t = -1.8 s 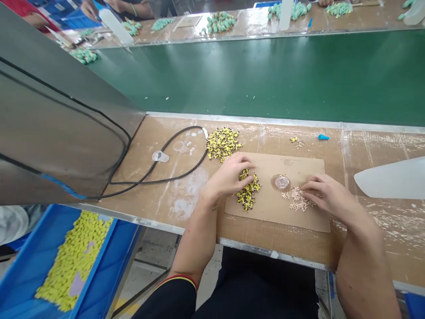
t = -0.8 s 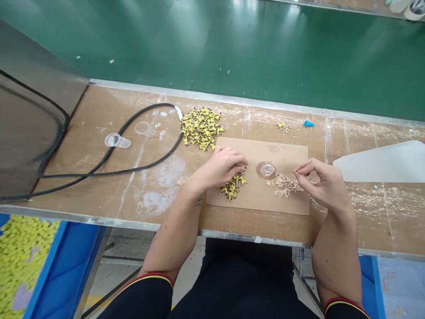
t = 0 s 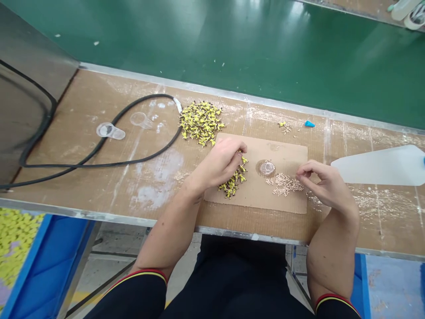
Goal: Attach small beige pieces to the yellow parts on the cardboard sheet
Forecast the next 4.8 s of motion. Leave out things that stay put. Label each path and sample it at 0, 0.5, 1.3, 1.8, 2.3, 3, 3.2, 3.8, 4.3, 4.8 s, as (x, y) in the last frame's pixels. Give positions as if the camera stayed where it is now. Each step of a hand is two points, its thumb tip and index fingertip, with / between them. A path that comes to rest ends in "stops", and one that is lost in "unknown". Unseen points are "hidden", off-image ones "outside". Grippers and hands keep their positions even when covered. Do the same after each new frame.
small yellow and black plastic part: hidden (258, 174) (257, 175) (247, 157) (238, 140) (266, 171) (268, 171) (274, 176) stops
tiny beige piece: (296, 175) (284, 178) (273, 180) (274, 166) (273, 167) (280, 174) (278, 175) (276, 176) (274, 175) (274, 172)
left hand: (239, 152)/(244, 157) (271, 182)/(271, 180) (274, 182)/(270, 187) (236, 145)/(242, 139) (239, 145)/(241, 137) (275, 183)/(266, 171) (276, 181)/(268, 170) (278, 181)/(272, 175) (276, 178)/(273, 179) (273, 178)/(272, 178)
right hand: (299, 175)/(299, 179) (283, 179)/(284, 181) (273, 182)/(271, 184) (279, 167)/(274, 169) (276, 167)/(273, 169) (280, 176)/(279, 178) (277, 177)/(277, 180) (275, 176)/(274, 179) stops

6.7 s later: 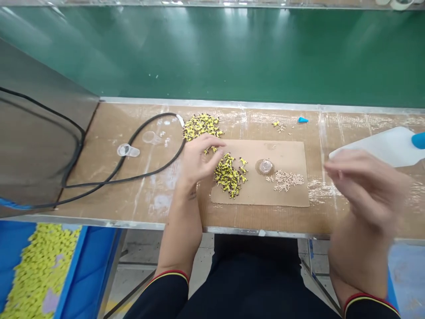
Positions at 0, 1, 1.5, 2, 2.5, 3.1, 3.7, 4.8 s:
tiny beige piece: hidden hidden hidden hidden hidden hidden (284, 170) (272, 174)
left hand: (224, 151)/(227, 149) (243, 155)/(245, 158) (242, 155)/(247, 156) (241, 155)/(246, 155) (242, 156)/(247, 156) (243, 156)/(249, 156) (248, 159)/(254, 156) (271, 176)/(272, 180)
right hand: (342, 192)/(335, 183) (283, 170)/(282, 175) (280, 171)/(277, 173) (290, 166)/(288, 171) (287, 168)/(282, 172) (287, 171)/(283, 174) (286, 170)/(284, 171) (272, 175)/(268, 177)

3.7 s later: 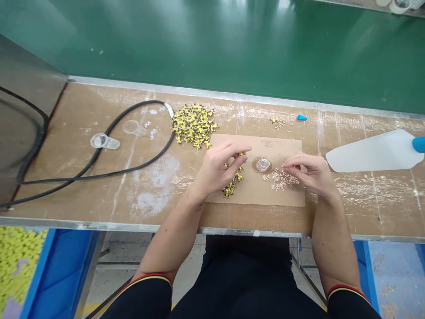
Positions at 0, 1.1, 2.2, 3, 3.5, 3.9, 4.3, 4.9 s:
small yellow and black plastic part: (242, 153) hidden (256, 160) (270, 172) (270, 172) (270, 174) (270, 174) hidden
tiny beige piece: (283, 167) (271, 173) (277, 166) (273, 171) (272, 170) (271, 173) (271, 173) hidden
left hand: (246, 155)/(252, 151) (271, 174)/(271, 179) (259, 161)/(258, 157) (271, 173)/(272, 172) (269, 173)/(272, 173) (267, 177)/(271, 180) (267, 179)/(263, 176) (200, 124)/(198, 124)
right hand: (285, 168)/(282, 169) (270, 172)/(267, 175) (278, 165)/(277, 167) (274, 172)/(273, 176) (272, 172)/(271, 175) (270, 176)/(271, 180) (271, 177)/(270, 178) (288, 170)/(286, 165)

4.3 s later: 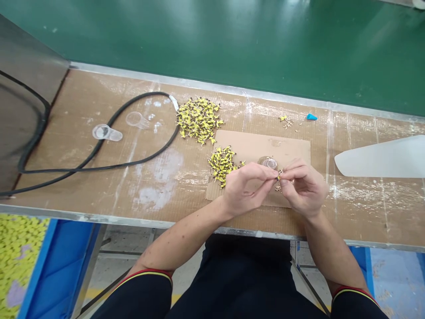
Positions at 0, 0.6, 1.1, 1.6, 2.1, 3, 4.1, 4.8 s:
small yellow and black plastic part: hidden hidden hidden hidden hidden (248, 172) hidden (261, 176)
tiny beige piece: hidden hidden hidden hidden hidden (298, 168) (279, 181) (279, 180)
left hand: (275, 182)/(272, 179) (206, 121)/(204, 121) (213, 134)/(215, 133) (242, 166)/(246, 162) (242, 166)/(245, 169) (256, 175)/(255, 181) (279, 184)/(279, 185) (278, 180)/(275, 183)
right hand: (279, 179)/(278, 181) (296, 173)/(297, 169) (304, 166)/(302, 166) (290, 172)/(286, 174) (292, 174)/(288, 177) (295, 171)/(298, 164) (277, 181)/(283, 181) (279, 179)/(278, 183)

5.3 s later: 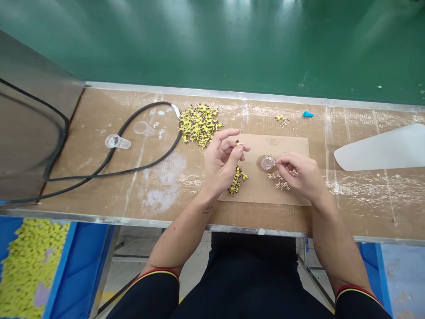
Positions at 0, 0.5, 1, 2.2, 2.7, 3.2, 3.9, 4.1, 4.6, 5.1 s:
small yellow and black plastic part: (239, 144) (238, 144) (238, 146) (267, 168) (267, 164) (272, 170) (273, 172) (274, 171) (274, 172) hidden
tiny beige piece: (274, 163) (273, 161) (274, 161) (280, 177) (281, 176) (279, 172) (275, 170) (276, 169) (275, 171) hidden
left hand: (243, 146)/(241, 134) (244, 147)/(244, 142) (244, 149)/(245, 142) (274, 172)/(261, 170) (269, 168)/(262, 167) (275, 175)/(273, 172) (274, 173)/(277, 172) (274, 174)/(276, 173) (274, 175)/(277, 176) (269, 176)/(276, 178)
right hand: (279, 164)/(276, 168) (276, 164)/(273, 167) (278, 164)/(275, 168) (281, 177)/(281, 181) (281, 176)/(281, 178) (280, 172)/(281, 175) (276, 172)/(274, 175) (276, 173)/(274, 176) (276, 174)/(274, 176) (274, 174)/(276, 179)

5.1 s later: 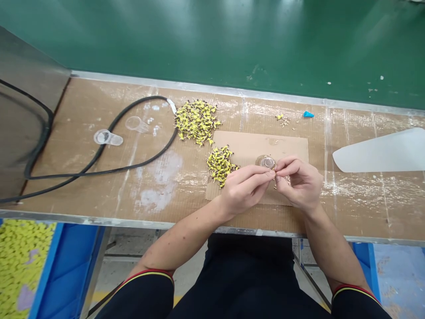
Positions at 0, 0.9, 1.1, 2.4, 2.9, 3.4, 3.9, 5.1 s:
small yellow and black plastic part: hidden hidden hidden (276, 177) (274, 173) (178, 118) hidden hidden
left hand: (270, 178)/(277, 180) (269, 173)/(276, 175) (267, 172)/(274, 173) (271, 177)/(275, 179) (273, 174)/(276, 176) (182, 121)/(180, 112) (239, 166)/(240, 153) (245, 162)/(248, 165)
right hand: (274, 176)/(277, 181) (274, 172)/(274, 177) (274, 172)/(273, 176) (275, 179)/(279, 184) (275, 176)/(275, 177) (301, 161)/(302, 155) (291, 172)/(286, 171) (282, 168)/(279, 170)

